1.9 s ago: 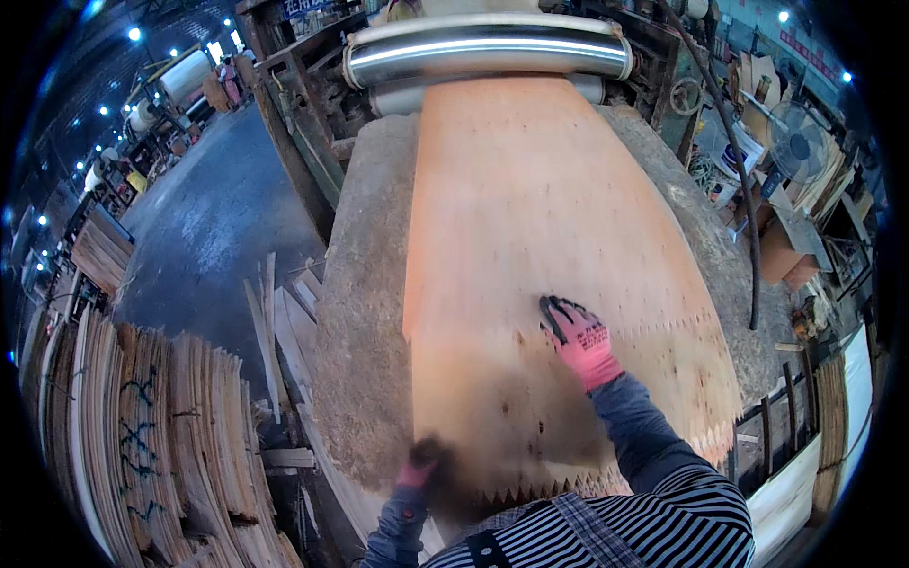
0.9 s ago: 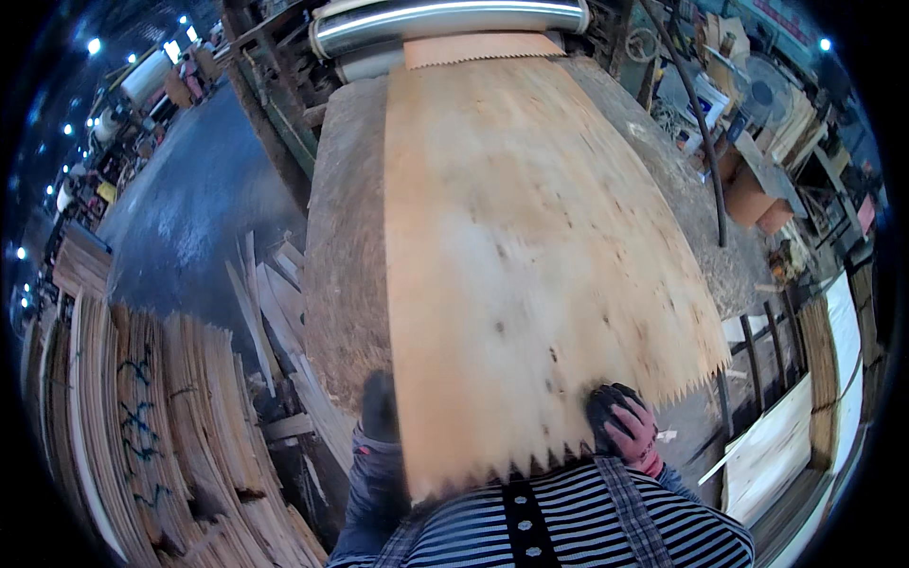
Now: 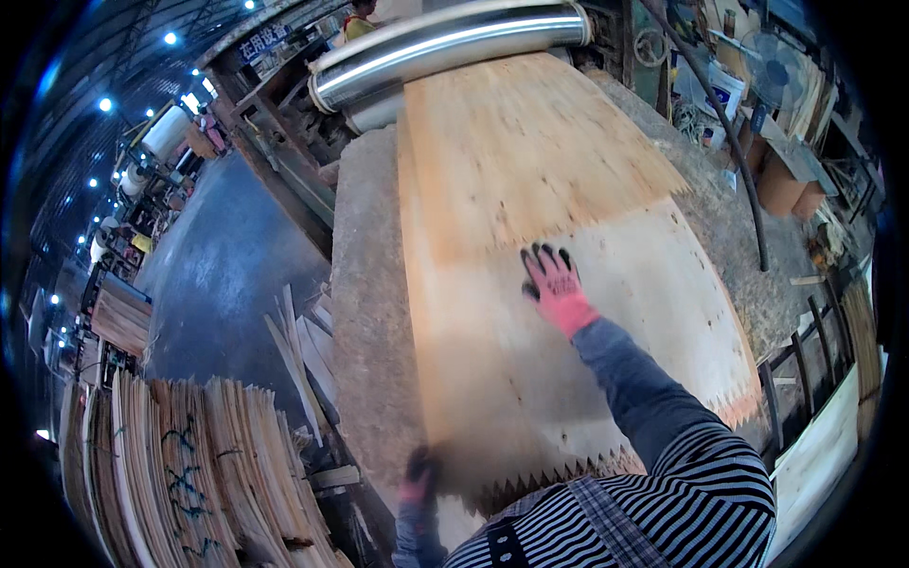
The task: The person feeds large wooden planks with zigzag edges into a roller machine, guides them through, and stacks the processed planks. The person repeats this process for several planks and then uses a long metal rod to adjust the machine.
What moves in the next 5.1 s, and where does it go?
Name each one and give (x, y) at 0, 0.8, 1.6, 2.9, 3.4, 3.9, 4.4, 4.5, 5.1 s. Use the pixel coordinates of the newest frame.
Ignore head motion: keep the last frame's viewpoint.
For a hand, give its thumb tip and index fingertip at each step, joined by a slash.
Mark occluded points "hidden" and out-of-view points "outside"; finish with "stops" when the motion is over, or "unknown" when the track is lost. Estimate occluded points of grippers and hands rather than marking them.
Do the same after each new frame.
pale veneer sheet with zigzag edge: (568, 355) (560, 322) (517, 161) hidden hidden hidden hidden hidden hidden
tan veneer sheet with zigzag edge: hidden hidden (549, 366) (546, 270) (519, 210) (496, 146) (470, 105) (463, 101) hidden
whitish veneer sheet with zigzag edge: hidden hidden hidden hidden (553, 414) (553, 414) (561, 289) (561, 305) (536, 235)
left hand: (432, 463)/(426, 450) (469, 466)/(458, 449) (444, 468)/(422, 448) (487, 450)/(441, 408) (469, 450)/(431, 430) (467, 453)/(432, 429) (466, 440)/(470, 420) (470, 460)/(475, 433) (458, 466)/(433, 449)
right hand: (528, 295)/(527, 264) (643, 505)/(649, 478) (523, 281)/(526, 250) (568, 488)/(559, 452) (546, 362)/(532, 336) (506, 318)/(501, 282) (591, 482)/(595, 442) (611, 480)/(618, 447) (581, 392)/(577, 359)

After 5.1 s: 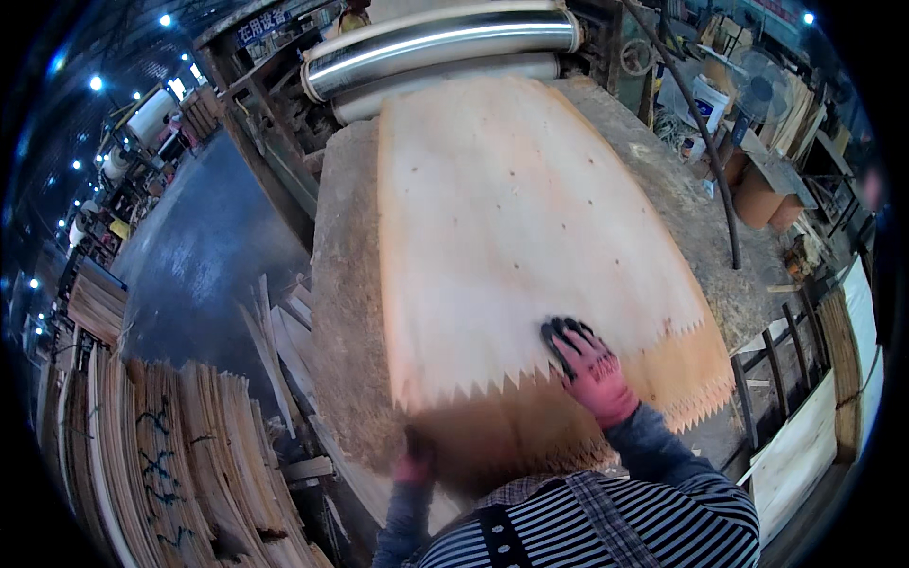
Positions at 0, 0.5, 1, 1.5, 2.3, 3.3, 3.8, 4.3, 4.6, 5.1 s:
whitish veneer sheet with zigzag edge: (518, 220) (503, 148) (478, 100) hidden hidden hidden hidden hidden hidden hidden
knotty peach veneer sheet with zigzag edge: (533, 419) (533, 419) (533, 419) (536, 259) (523, 250) stops
left hand: (434, 450)/(409, 433) (432, 440)/(409, 426) (434, 438)/(417, 416) (436, 435)/(422, 401) (433, 435)/(408, 423) (430, 418)/(409, 406) (421, 428)/(398, 418) (411, 429)/(389, 423) stops
right hand: (558, 372)/(555, 338) (505, 290)/(508, 257) (546, 457)/(552, 415) (551, 471)/(544, 438) (561, 419)/(555, 380) outside (660, 359)/(679, 333) stops

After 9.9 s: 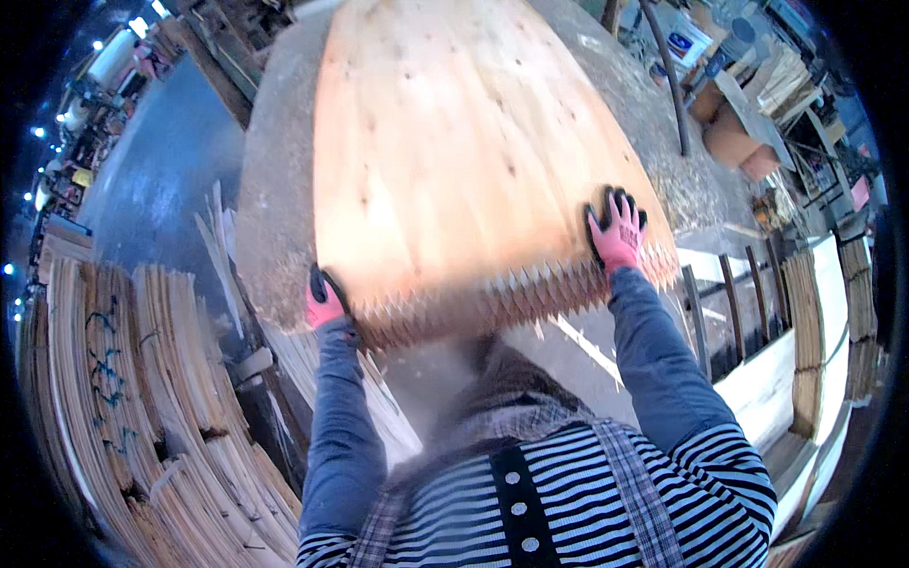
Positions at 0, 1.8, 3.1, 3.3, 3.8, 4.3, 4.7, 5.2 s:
knotty peach veneer sheet with zigzag edge: (462, 135) (438, 105) (454, 79) (450, 64) (432, 54) (419, 57) (425, 16) outside
pale veneer sheet with zigzag edge: hidden hidden (458, 268) (458, 268) (458, 268) (458, 268) (458, 268) (441, 122)
left hand: (324, 278)/(308, 277) (294, 237)/(300, 215) (337, 290)/(321, 274) (344, 281)/(324, 267) (350, 297)/(326, 285) (354, 303)/(328, 286) (352, 298)/(326, 286) (338, 233)/(353, 228)
right hand: (591, 216)/(614, 195) (502, 305)/(500, 267) (516, 251)/(513, 211) (501, 218)/(498, 180) (486, 193)/(480, 161) (505, 184)/(495, 153) (450, 157)/(451, 121) (510, 322)/(520, 267)

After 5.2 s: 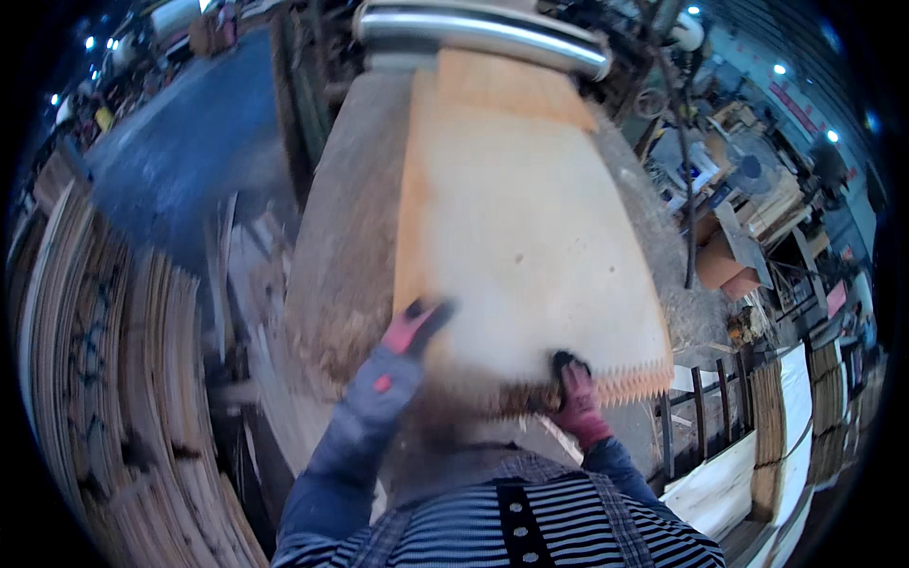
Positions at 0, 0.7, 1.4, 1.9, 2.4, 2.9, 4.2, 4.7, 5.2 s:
pale veneer sheet with zigzag edge: (525, 234) (499, 188) (498, 99) (515, 95) hidden hidden hidden hidden hidden
tan veneer sheet with zigzag edge: hidden (498, 363) (498, 363) (544, 256) (499, 170) (500, 124) hidden hidden hidden
yellow-orange veneer sheet with zigzag edge: hidden hidden hidden (437, 295) (437, 295) (437, 295) (498, 143) (498, 101) (514, 112)
pink veneer sheet with zigzag edge: hidden hidden hidden hidden hidden hidden (511, 327) (514, 244) (510, 268)
left hand: (439, 314)/(444, 311) (412, 380)/(380, 359) (398, 369)/(380, 347) (467, 398)/(469, 355) (415, 371)/(393, 347) (404, 376)/(388, 355) (413, 379)/(382, 361) (439, 352)/(433, 347) (409, 367)/(404, 348)
right hand: (546, 410)/(563, 367) (540, 334)/(537, 306) (504, 324)/(508, 286) (606, 435)/(618, 403) (538, 302)/(544, 273) (489, 257)/(496, 224) (507, 260)/(508, 237) (516, 377)/(521, 335) (575, 432)/(586, 399)

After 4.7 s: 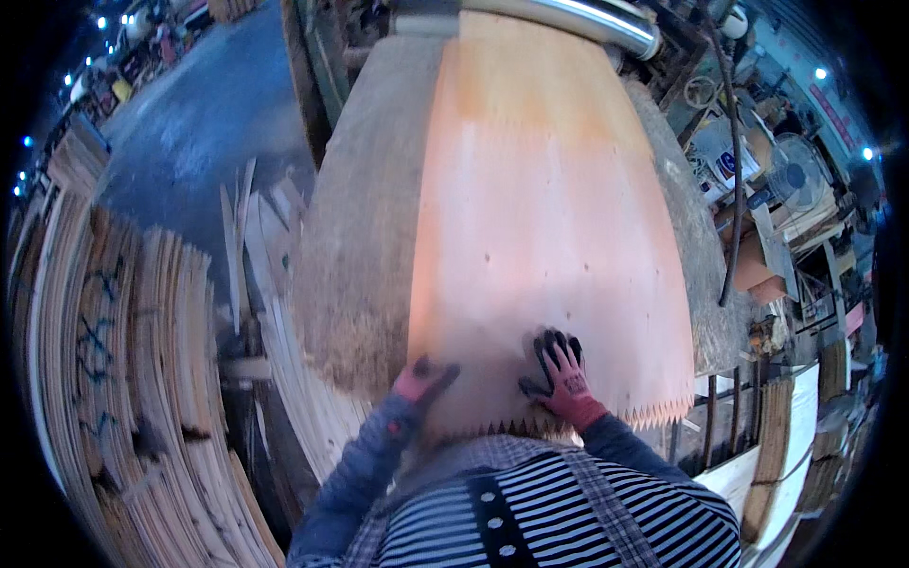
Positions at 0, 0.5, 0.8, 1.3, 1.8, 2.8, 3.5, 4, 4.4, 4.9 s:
yellow-orange veneer sheet with zigzag edge: (540, 78) (565, 106) hidden hidden hidden hidden hidden hidden hidden hidden
pink veneer sheet with zigzag edge: (547, 248) (540, 287) (536, 182) (561, 106) (555, 83) hidden hidden hidden hidden hidden
orange veneer sheet with zigzag edge: hidden hidden (512, 386) (512, 386) (575, 272) (545, 125) (537, 73) (551, 32) hidden hidden
pinkish veneer sheet with zigzag edge: hidden hidden hidden hidden (454, 264) (454, 264) (589, 290) (560, 228) (574, 121) (550, 120)
streaked orange veneer sheet with zigzag edge: hidden hidden hidden hidden hidden hidden (467, 251) (467, 251) (467, 251) (553, 272)
left hand: (452, 369)/(446, 359) (417, 381)/(413, 360) (432, 378)/(398, 350) (402, 366)/(381, 349) (512, 336)/(500, 298) (434, 369)/(408, 347) (543, 321)/(535, 299) (443, 368)/(425, 343) (470, 369)/(461, 348) (450, 331)/(434, 313)
right hand: (532, 393)/(543, 348) (583, 470)/(600, 438) (555, 341)/(564, 309) (516, 252)/(530, 218) (541, 441)/(556, 400) (540, 253)/(548, 219) (549, 440)/(570, 401) (571, 412)/(583, 378) (545, 256)/(551, 228) (532, 353)/(548, 313)

